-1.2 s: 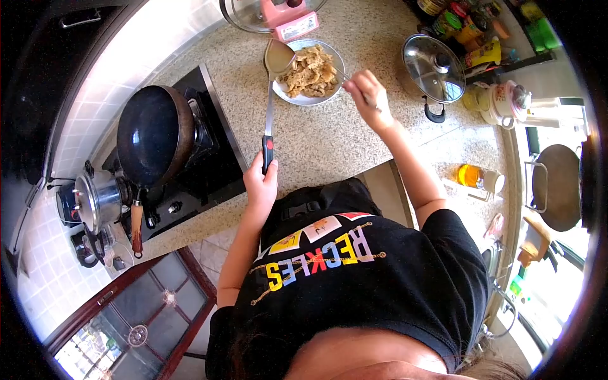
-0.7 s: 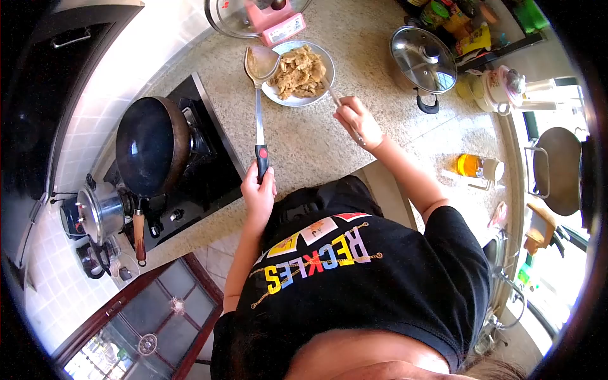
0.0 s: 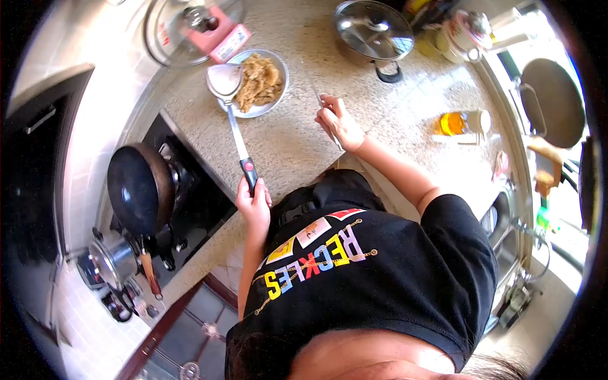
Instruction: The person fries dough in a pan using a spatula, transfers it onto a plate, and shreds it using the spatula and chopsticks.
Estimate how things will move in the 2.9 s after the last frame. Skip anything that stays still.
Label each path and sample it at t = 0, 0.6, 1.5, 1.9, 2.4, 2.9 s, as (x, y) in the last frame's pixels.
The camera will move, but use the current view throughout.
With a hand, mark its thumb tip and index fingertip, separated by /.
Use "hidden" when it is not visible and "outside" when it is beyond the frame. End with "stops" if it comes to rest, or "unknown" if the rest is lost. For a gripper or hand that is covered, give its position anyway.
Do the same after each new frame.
metal spatula with black handle: (235, 128) (301, 91) (313, 133) (308, 140) (308, 126) (336, 111)
pair of metal chopsticks: (325, 117) (438, 218) (460, 233) (473, 239) (479, 235) (479, 235)
left hand: (261, 180)/(254, 169) (305, 161)/(303, 166) (303, 200)/(302, 199) (303, 205)/(302, 200) (321, 198)/(320, 194) (350, 182)/(343, 168)
right hand: (318, 123)/(322, 117) (443, 209)/(439, 207) (453, 231)/(463, 225) (458, 220)/(468, 217) (487, 129)/(477, 133) (481, 122)/(476, 128)

